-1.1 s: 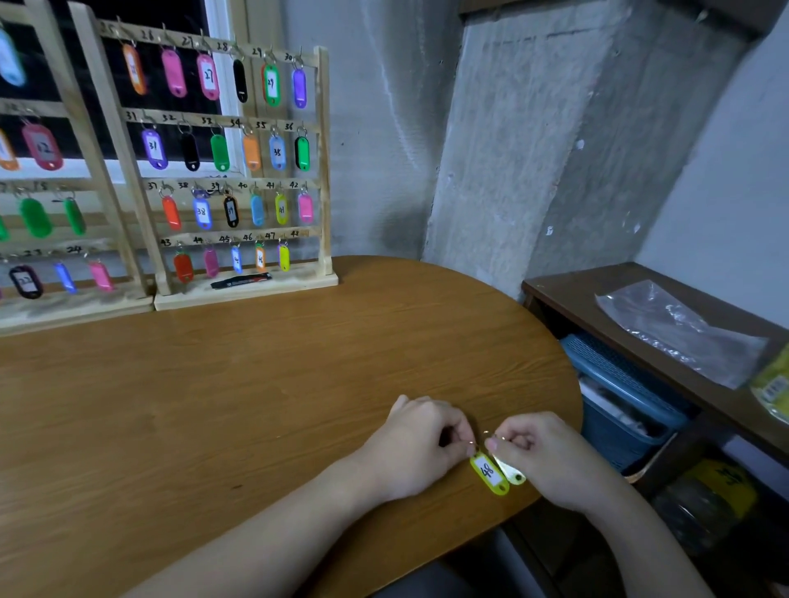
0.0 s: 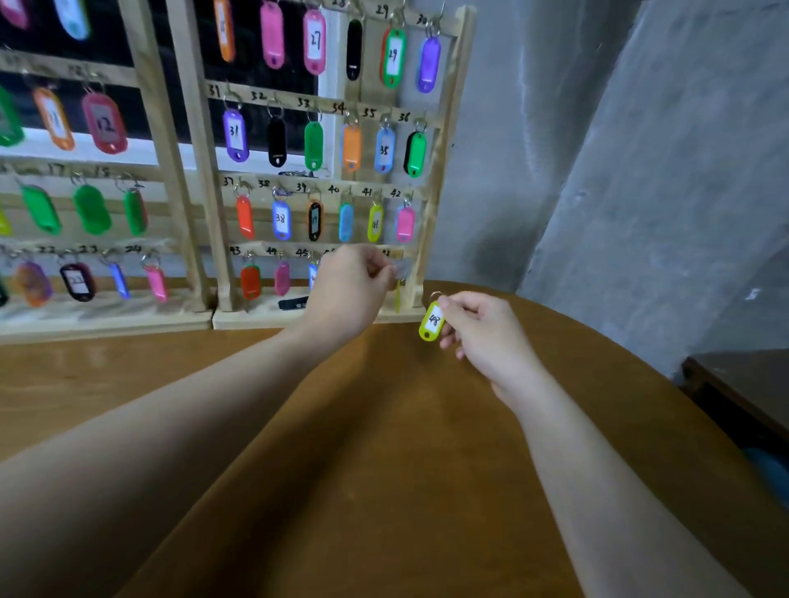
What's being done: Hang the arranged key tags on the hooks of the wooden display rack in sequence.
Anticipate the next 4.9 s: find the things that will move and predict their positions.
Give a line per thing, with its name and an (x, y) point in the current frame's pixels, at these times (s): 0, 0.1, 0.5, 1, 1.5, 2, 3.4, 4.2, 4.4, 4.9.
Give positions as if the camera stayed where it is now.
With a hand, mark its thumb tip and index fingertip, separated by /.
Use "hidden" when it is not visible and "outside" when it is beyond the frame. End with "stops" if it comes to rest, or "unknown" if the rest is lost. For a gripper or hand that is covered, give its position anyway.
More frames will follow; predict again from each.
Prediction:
yellow key tag: (414, 306) (402, 287) (397, 280) (400, 280) (393, 276) (393, 276) hidden hidden hidden hidden
yellow key tag: (432, 322) (423, 309) (417, 266) (409, 268) (409, 286) (406, 277) (391, 276) stops
black marker pen: (293, 303) (293, 303) (293, 303) (293, 303) (293, 303) (293, 303) (293, 303) (302, 310) (314, 317) (432, 370)
left hand: (390, 265)/(390, 279) (393, 255)/(393, 270) (392, 244)/(389, 263) (379, 254)/(377, 273) (345, 295)/(347, 311) (329, 321)/(331, 331) (219, 397)/(218, 343) (221, 394)/(217, 340) (219, 394)/(217, 341) (229, 398)/(234, 346)
right hand: (445, 299)/(434, 319) (434, 289)/(426, 308) (425, 247)/(416, 258) (413, 245)/(403, 257) (409, 265)/(402, 277) (407, 258)/(398, 269) (295, 344)/(306, 311) (310, 324)/(305, 303) (334, 319)/(319, 311) (464, 380)/(447, 353)

